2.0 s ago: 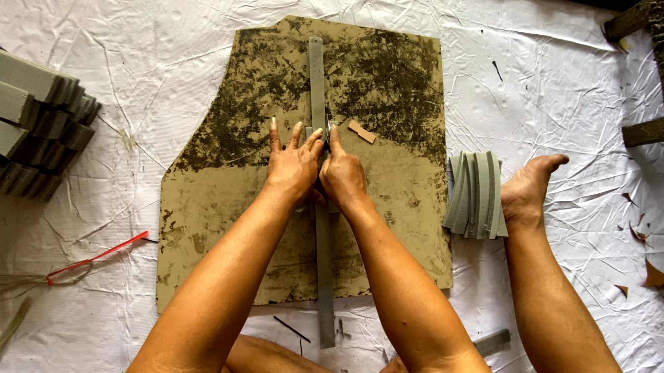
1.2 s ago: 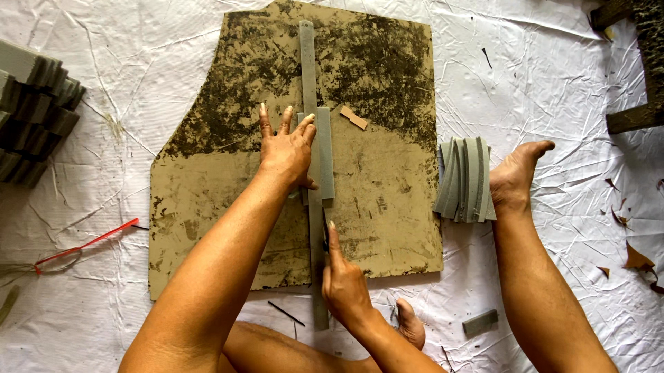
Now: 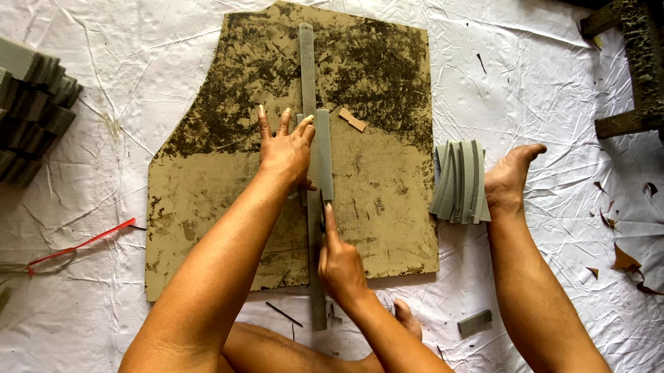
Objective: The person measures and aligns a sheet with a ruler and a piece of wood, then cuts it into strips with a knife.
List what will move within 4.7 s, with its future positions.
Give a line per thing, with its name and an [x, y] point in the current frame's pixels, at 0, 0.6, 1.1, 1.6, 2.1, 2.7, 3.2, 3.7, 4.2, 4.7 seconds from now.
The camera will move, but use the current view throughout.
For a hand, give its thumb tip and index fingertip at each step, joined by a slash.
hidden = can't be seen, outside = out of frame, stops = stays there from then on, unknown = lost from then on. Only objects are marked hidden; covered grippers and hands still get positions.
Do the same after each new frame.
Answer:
utility knife: [323, 216] [324, 121] [321, 181] [332, 260] [334, 206] [413, 252] [373, 251] [385, 266] [436, 245] [452, 297]
narrow gray strip: [324, 154] [324, 154] [324, 154] [324, 154] [341, 188] [437, 259] [402, 265] [414, 291] [456, 262] [469, 196]
narrow gray strip: hidden hidden hidden [300, 153] [299, 146] [294, 158] [252, 236] [389, 278] [447, 260] [438, 205]
white tape scrap: hidden hidden hidden hidden hidden [284, 174] [256, 257] [369, 287] [273, 269] hidden
left hand: [318, 189]/[312, 132] [316, 183]/[312, 132] [310, 163]/[314, 133] [318, 189]/[312, 126] [312, 175]/[290, 155] [289, 178]/[271, 168] [288, 252]/[282, 260] [393, 299]/[382, 303] [299, 278]/[308, 270] unknown
right hand: [330, 242]/[331, 208] [328, 143]/[333, 110] [326, 200]/[323, 163] [338, 294]/[344, 265] [326, 220]/[342, 215] [418, 285]/[418, 276] [403, 301]/[403, 293] [431, 334]/[417, 313] [465, 308]/[449, 285] [585, 180]/[604, 180]

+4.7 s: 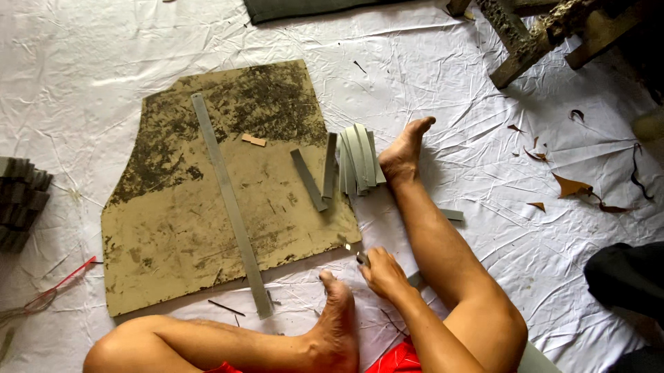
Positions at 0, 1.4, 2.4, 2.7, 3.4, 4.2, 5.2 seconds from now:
utility knife: [360, 257] [341, 290] stops
bunch of gray strips: [359, 160] [243, 254] [258, 253] [246, 253] [243, 257] [199, 254] [234, 249]
right hand: [399, 122]/[430, 118] [402, 133]/[409, 121] [270, 265]/[278, 251] [290, 245]/[303, 234] [283, 262]/[287, 251] [267, 271]/[284, 256] [245, 266]/[258, 245]

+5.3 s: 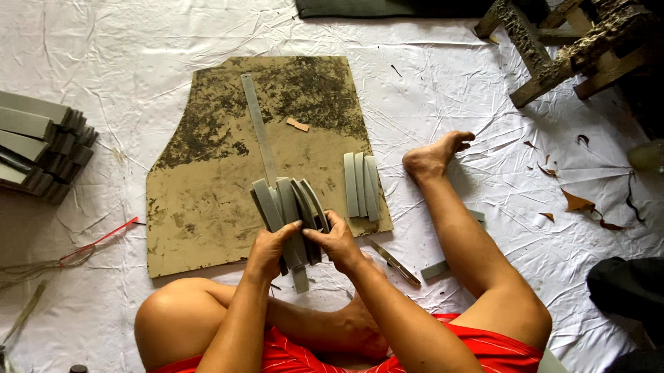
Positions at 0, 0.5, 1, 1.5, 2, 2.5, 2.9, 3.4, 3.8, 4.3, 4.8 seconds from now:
bunch of gray strips: [288, 218] [283, 213] [289, 218] [283, 219] [290, 218] [294, 219] [287, 220] [298, 221] [292, 221] [297, 221] [288, 237]
left hand: [310, 219]/[304, 229] [304, 220]/[295, 219] [310, 224]/[304, 216] [303, 223]/[300, 221] [310, 223]/[307, 217] [313, 224]/[304, 225] [308, 219]/[304, 223] [315, 228]/[313, 220] [308, 225]/[306, 205] [298, 216]/[305, 208] [303, 230]/[298, 230]
right hand: [302, 231]/[311, 218] [356, 186]/[376, 181] [303, 230]/[306, 224] [350, 193]/[361, 192] [307, 234]/[307, 227] [308, 237]/[313, 227] [349, 199]/[368, 188] [310, 237]/[314, 224] [349, 197]/[351, 193] [317, 237]/[322, 224] [328, 251]/[329, 233]

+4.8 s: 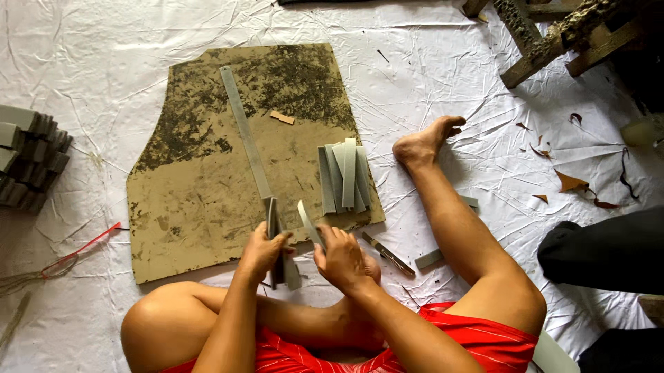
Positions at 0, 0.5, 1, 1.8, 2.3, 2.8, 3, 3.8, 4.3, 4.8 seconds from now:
bunch of gray strips: [275, 236] [348, 178] [383, 146] [389, 152] stops
wide gray sheet: [556, 355] [556, 355] [556, 355] [556, 355] [533, 361] [605, 354] [498, 279] [188, 158] [173, 223] [201, 211]
narrow gray strip: hidden [307, 259] [307, 259] [307, 259] [307, 259] [307, 259] [307, 259] [307, 259] [305, 260] [308, 199]
left hand: [290, 229]/[285, 229] [338, 167]/[309, 173] [376, 153]/[360, 155] [387, 213]/[384, 203] [278, 212]/[285, 203] unknown
right hand: [316, 249]/[317, 230] [362, 181]/[374, 181] [413, 130]/[412, 134] [517, 356]/[542, 347] [492, 325]/[506, 316] [588, 335]/[633, 317] [499, 267]/[509, 237] [303, 188]/[304, 181] [294, 245]/[309, 236] [311, 226]/[320, 221]

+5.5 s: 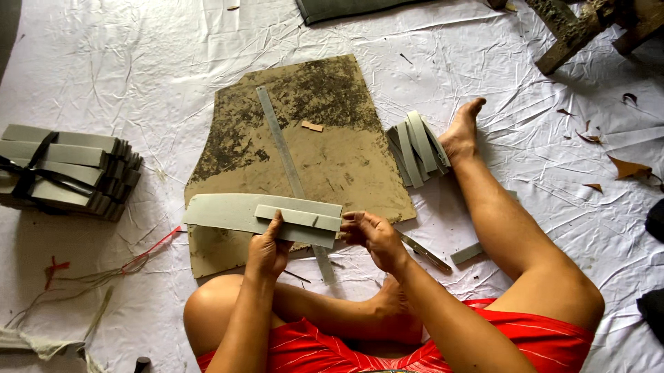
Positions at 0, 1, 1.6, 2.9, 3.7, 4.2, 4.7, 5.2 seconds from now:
long steel ruler: [296, 184] [296, 184] [296, 184] [377, 120] [334, 146] [341, 145] [342, 146] [318, 160]
wide gray sheet: [261, 216] [257, 205] [304, 177] stops
narrow gray strip: [298, 218] [311, 207] [340, 170] [340, 159] stops
left hand: [280, 213]/[280, 212] [271, 205]/[270, 207] [308, 189]/[298, 169] [298, 197]/[313, 168] [313, 172]/[314, 165] [314, 170]/[315, 166] [320, 184]/[320, 170] [313, 193]/[313, 172]
right hand: [357, 214]/[344, 215] [345, 208]/[344, 205] [367, 165]/[371, 160] [404, 213]/[410, 187] [375, 237]/[377, 212] [357, 229]/[369, 204] [356, 234]/[367, 199] [340, 244]/[346, 207]

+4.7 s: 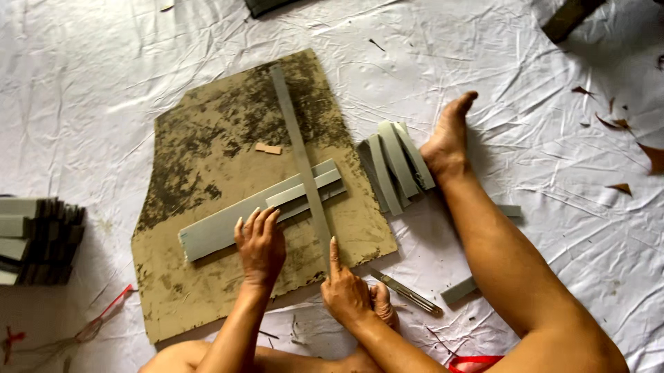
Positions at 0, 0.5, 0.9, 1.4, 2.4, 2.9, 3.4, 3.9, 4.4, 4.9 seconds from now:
long steel ruler: [305, 172] [277, 194] [260, 203] [260, 202] [261, 212] stops
utility knife: [407, 293] [407, 293] [407, 293] [407, 293] [407, 293] [414, 256] [262, 202] [265, 203] [277, 238] [310, 280]
wide gray sheet: [261, 210] [261, 210] [261, 210] [261, 210] [261, 210] [261, 210] [261, 210] [261, 210] [261, 210] [226, 250]
left hand: [278, 226]/[276, 211] [276, 232]/[273, 208] [261, 221]/[249, 195] [269, 223]/[263, 200] [270, 225]/[265, 199] [272, 230]/[262, 197] [273, 232]/[261, 199] [264, 227]/[261, 198] [272, 233]/[261, 199] [258, 239]/[241, 205]
right hand: [326, 281]/[336, 238] [309, 293]/[312, 251] [293, 302]/[296, 260] [287, 300]/[293, 260] [315, 292]/[325, 258] [439, 103]/[435, 112] [268, 218]/[266, 191] [271, 214]/[264, 188] [283, 257]/[273, 224] [308, 292]/[311, 285]

